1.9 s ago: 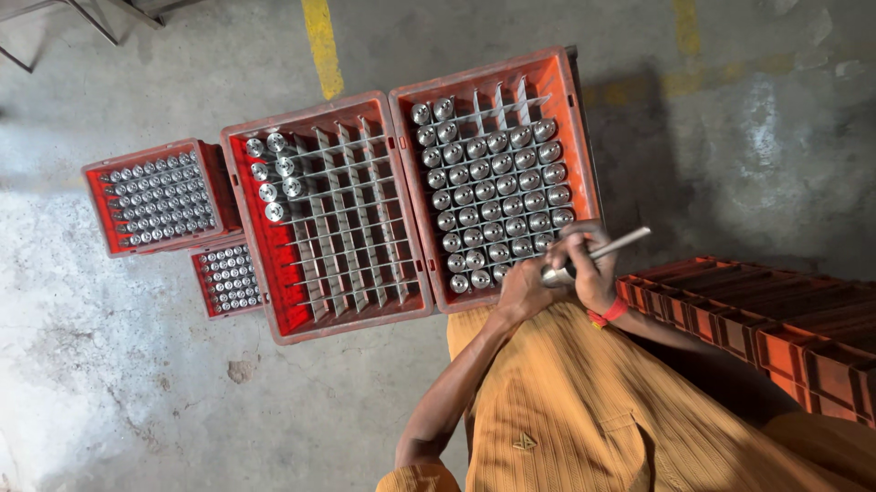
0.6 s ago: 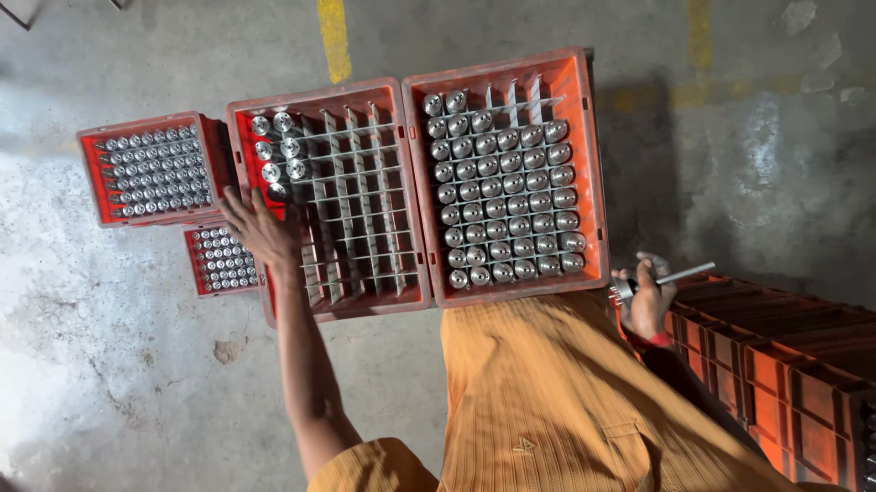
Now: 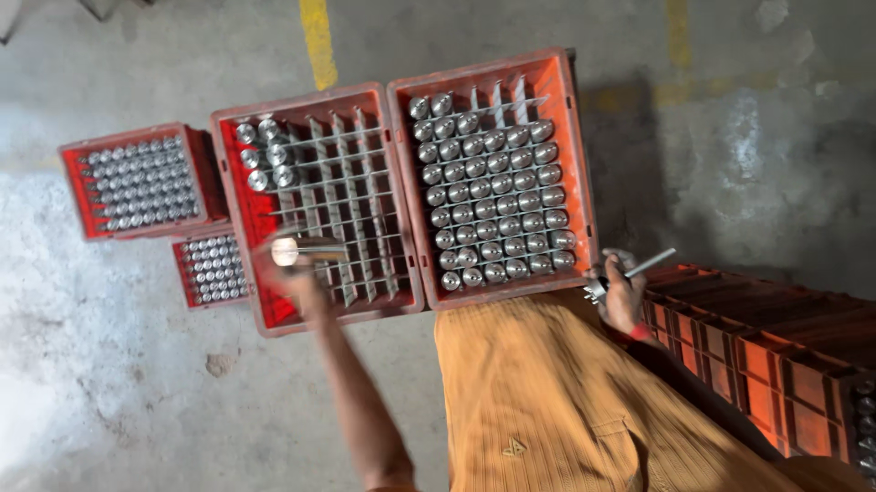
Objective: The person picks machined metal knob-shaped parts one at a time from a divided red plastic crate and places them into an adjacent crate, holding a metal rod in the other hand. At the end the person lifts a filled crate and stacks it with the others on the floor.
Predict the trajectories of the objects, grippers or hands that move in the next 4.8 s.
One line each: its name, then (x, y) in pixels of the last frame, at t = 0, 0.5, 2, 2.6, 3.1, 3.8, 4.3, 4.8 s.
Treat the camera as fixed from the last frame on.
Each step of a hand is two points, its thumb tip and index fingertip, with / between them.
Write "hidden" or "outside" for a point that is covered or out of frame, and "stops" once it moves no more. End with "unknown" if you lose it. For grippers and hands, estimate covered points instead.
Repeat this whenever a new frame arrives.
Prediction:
metal pin gauge with rod handle: (613, 280) (572, 250) (624, 261) (640, 254) (601, 282) (565, 273) (570, 273) (662, 233)
shiny machined metal knob: (304, 251) (540, 269) (464, 102) stops
shiny machined metal knob: (283, 176) (283, 176) (283, 176) (286, 175) (337, 254) (531, 300) (536, 296) (509, 188)
left hand: (307, 247)/(296, 238) (546, 281)/(539, 261) (273, 173)/(257, 160) (307, 178)/(264, 166) (328, 260)/(330, 239) (539, 320)/(533, 307) (536, 319)/(532, 299) (491, 206)/(499, 186)
right hand: (608, 256)/(603, 251) (570, 219)/(566, 218) (629, 238)/(626, 234) (654, 227)/(633, 238) (599, 256)/(582, 265) (550, 244)/(542, 270) (558, 252)/(548, 276) (670, 211)/(648, 213)

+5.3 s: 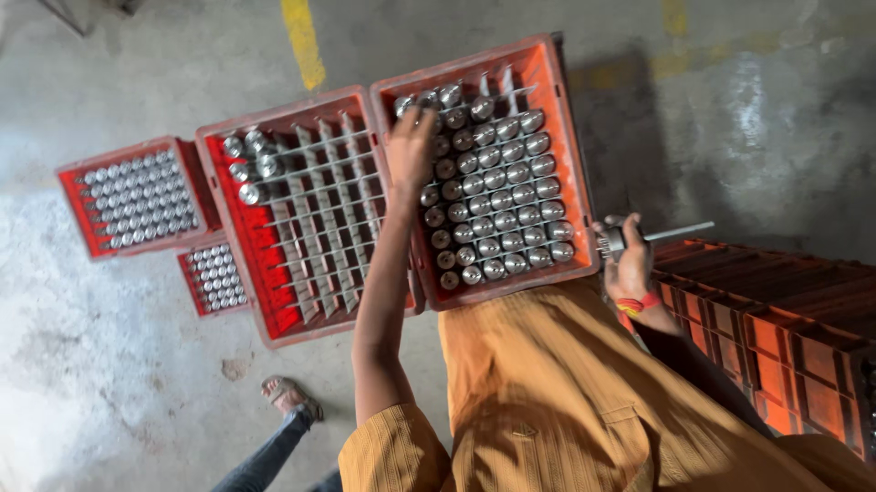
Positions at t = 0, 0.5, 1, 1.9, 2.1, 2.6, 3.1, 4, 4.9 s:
metal pin gauge with rod handle: (628, 241) (628, 243) (638, 265) (564, 260) (568, 256) (648, 231) (658, 237) (559, 257) (548, 286)
shiny machined metal knob: (250, 194) (250, 194) (264, 243) (534, 277) (540, 274) (472, 105) (484, 82) stops
shiny machined metal knob: (267, 165) (267, 165) (267, 165) (267, 165) (267, 165) (267, 165) (267, 165) (416, 237) (524, 298)
left hand: (421, 127)/(432, 107) (273, 200)/(233, 174) (267, 246)/(249, 232) (540, 296)/(533, 261) (552, 292)/(541, 265) (461, 123)/(466, 79) (350, 154)/(327, 136) (426, 233)/(432, 235) (544, 313)/(544, 286)
right hand: (639, 216)/(615, 222) (631, 220)/(612, 229) (640, 239)/(618, 247) (557, 247)/(517, 244) (580, 232)/(534, 230) (682, 208)/(646, 204) (687, 213)/(652, 216) (556, 277)/(547, 250) (560, 327)/(533, 265)

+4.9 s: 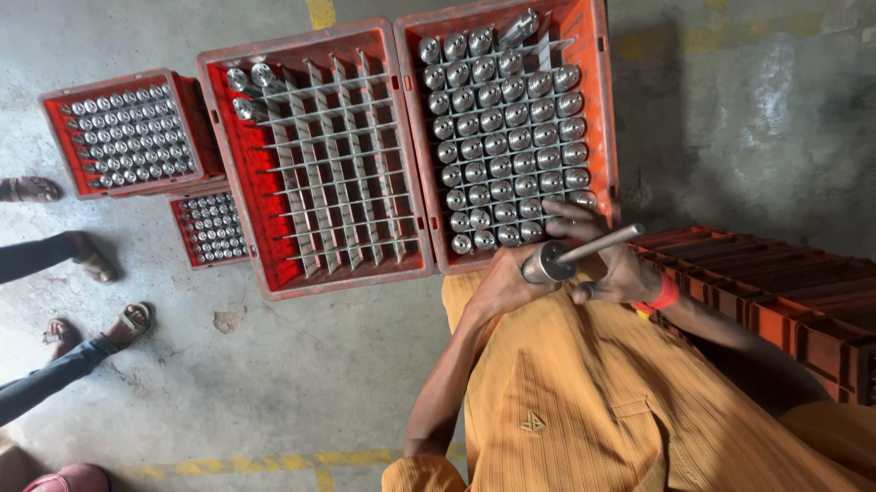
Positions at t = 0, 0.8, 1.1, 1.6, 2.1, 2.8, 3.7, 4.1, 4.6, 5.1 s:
metal pin gauge with rod handle: (567, 257) (664, 228) (685, 219) (658, 233) (640, 229) (619, 228) (565, 243) (571, 255) (621, 238) (648, 224)
shiny machined metal knob: (538, 269) (559, 239) (522, 77) (537, 58) stops
shiny machined metal knob: (245, 108) (245, 108) (245, 108) (245, 108) (245, 108) (255, 124) (534, 257) (548, 269) (578, 258) (534, 38)
left hand: (556, 286)/(557, 258) (574, 253)/(559, 220) (529, 95)/(512, 55) (518, 42)/(502, 14) (326, 103)/(277, 92) (266, 127)/(235, 124) (551, 274)/(545, 249) (568, 295)/(566, 273) (591, 285)/(579, 242) (511, 69)/(531, 14)
right hand: (575, 301)/(553, 234) (692, 197)/(658, 208) (721, 190)/(681, 198) (688, 200)/(653, 210) (637, 218)/(618, 209) (616, 244)/(604, 223) (558, 272)/(550, 226) (576, 305)/(550, 244) (640, 204)/(598, 224) (674, 194)/(634, 201)

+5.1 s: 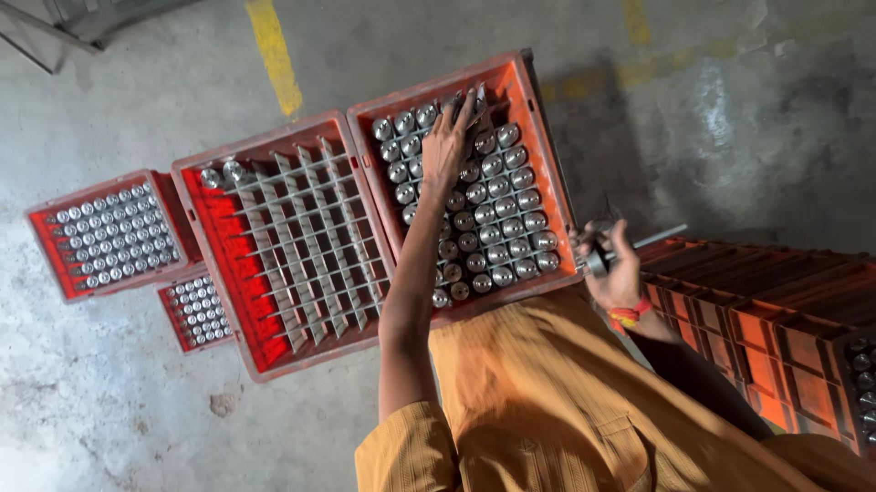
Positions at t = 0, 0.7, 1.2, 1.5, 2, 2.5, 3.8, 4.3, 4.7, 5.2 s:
metal pin gauge with rod handle: (612, 251) (597, 247) (594, 270) (613, 283) (534, 275) (545, 292) (597, 266) (597, 276) (595, 289) (567, 281)
shiny machined metal knob: (233, 171) (233, 171) (235, 167) (243, 198) (493, 309) (519, 307) (502, 111) stops
shiny machined metal knob: (211, 178) (211, 178) (211, 178) (211, 178) (211, 178) (211, 178) (211, 178) (211, 178) (224, 187) (413, 290)
left hand: (462, 130)/(470, 84) (301, 192)/(260, 192) (257, 155)/(220, 173) (259, 205)/(245, 207) (519, 306)/(506, 299) (535, 316)/(521, 304) (401, 131)/(401, 129) (236, 198)/(188, 167) (197, 165)/(186, 164) (437, 287)/(434, 283)
right hand: (628, 220)/(594, 232) (609, 216)/(587, 235) (590, 247)/(569, 265) (607, 255)/(585, 275) (524, 250)/(510, 276) (528, 280)/(514, 301) (607, 236)/(584, 241) (591, 256)/(576, 269) (590, 273)/(575, 281) (557, 265)/(543, 265)

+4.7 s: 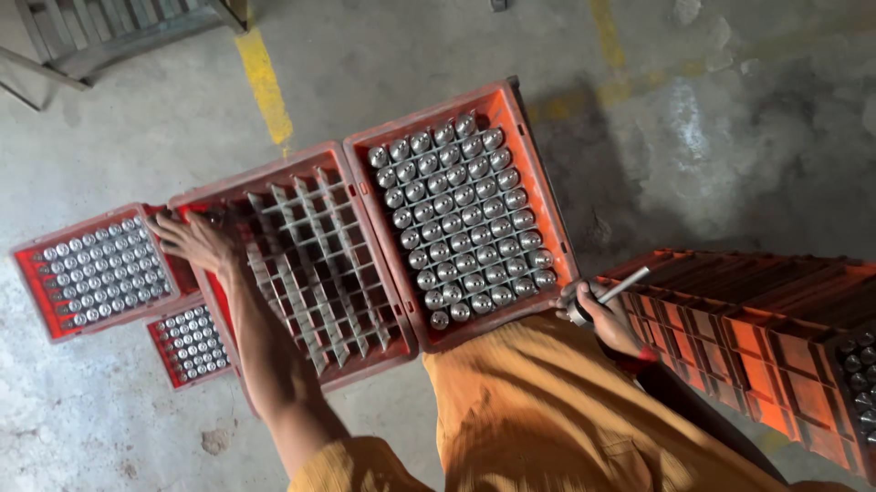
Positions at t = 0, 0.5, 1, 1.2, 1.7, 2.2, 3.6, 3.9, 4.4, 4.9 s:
metal pin gauge with rod handle: (590, 303) (563, 297) (537, 285) (538, 287) (601, 257) (589, 283) (500, 161) (493, 130) (500, 104) (556, 213)
shiny machined metal knob: (219, 219) (411, 314) (515, 304) (522, 309) (467, 191) (488, 107) stops
left hand: (190, 198)/(179, 198) (434, 309)/(431, 305) (533, 315)/(516, 295) (539, 321)/(523, 302) (485, 195)/(457, 171) (451, 146)/(451, 121) (387, 326)/(379, 319) (389, 326)/(381, 320) (391, 328)/(384, 321) (407, 319)/(398, 313)
right hand: (584, 288)/(570, 297) (551, 282)/(538, 282) (517, 266)/(512, 258) (517, 276)/(508, 268) (589, 239)/(585, 227) (579, 265)/(572, 254) (476, 135)/(474, 119) (470, 115)/(494, 71) (468, 99)/(474, 63) (551, 181)/(532, 206)

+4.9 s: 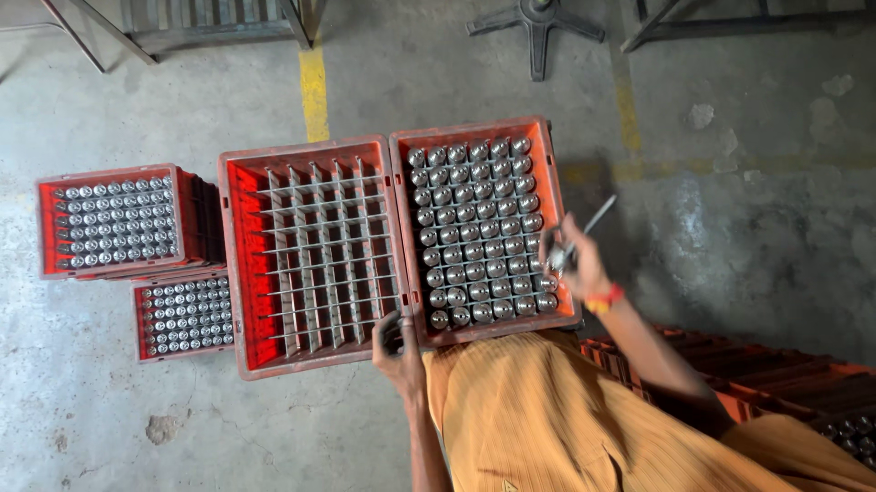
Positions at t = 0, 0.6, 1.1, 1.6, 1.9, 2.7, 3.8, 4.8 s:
metal pin gauge with rod handle: (568, 249) (512, 361) (474, 296) (548, 343) (582, 364) (604, 427) outside outside
red divided plastic crate: (485, 231) (485, 231) (505, 239) (538, 323) (539, 336) (600, 401) outside outside
left hand: (407, 320)/(399, 314) (434, 351)/(441, 322) (485, 256)/(482, 234) (465, 249)/(441, 234) (450, 256)/(420, 251) (548, 266)/(541, 274) (771, 474)/(739, 440) (783, 450)/(757, 421)
right hand: (569, 219)/(547, 239) (487, 348)/(481, 363) (471, 335)/(467, 334) (550, 361)/(546, 348) (565, 372)/(561, 365) (594, 413)/(588, 413) outside outside

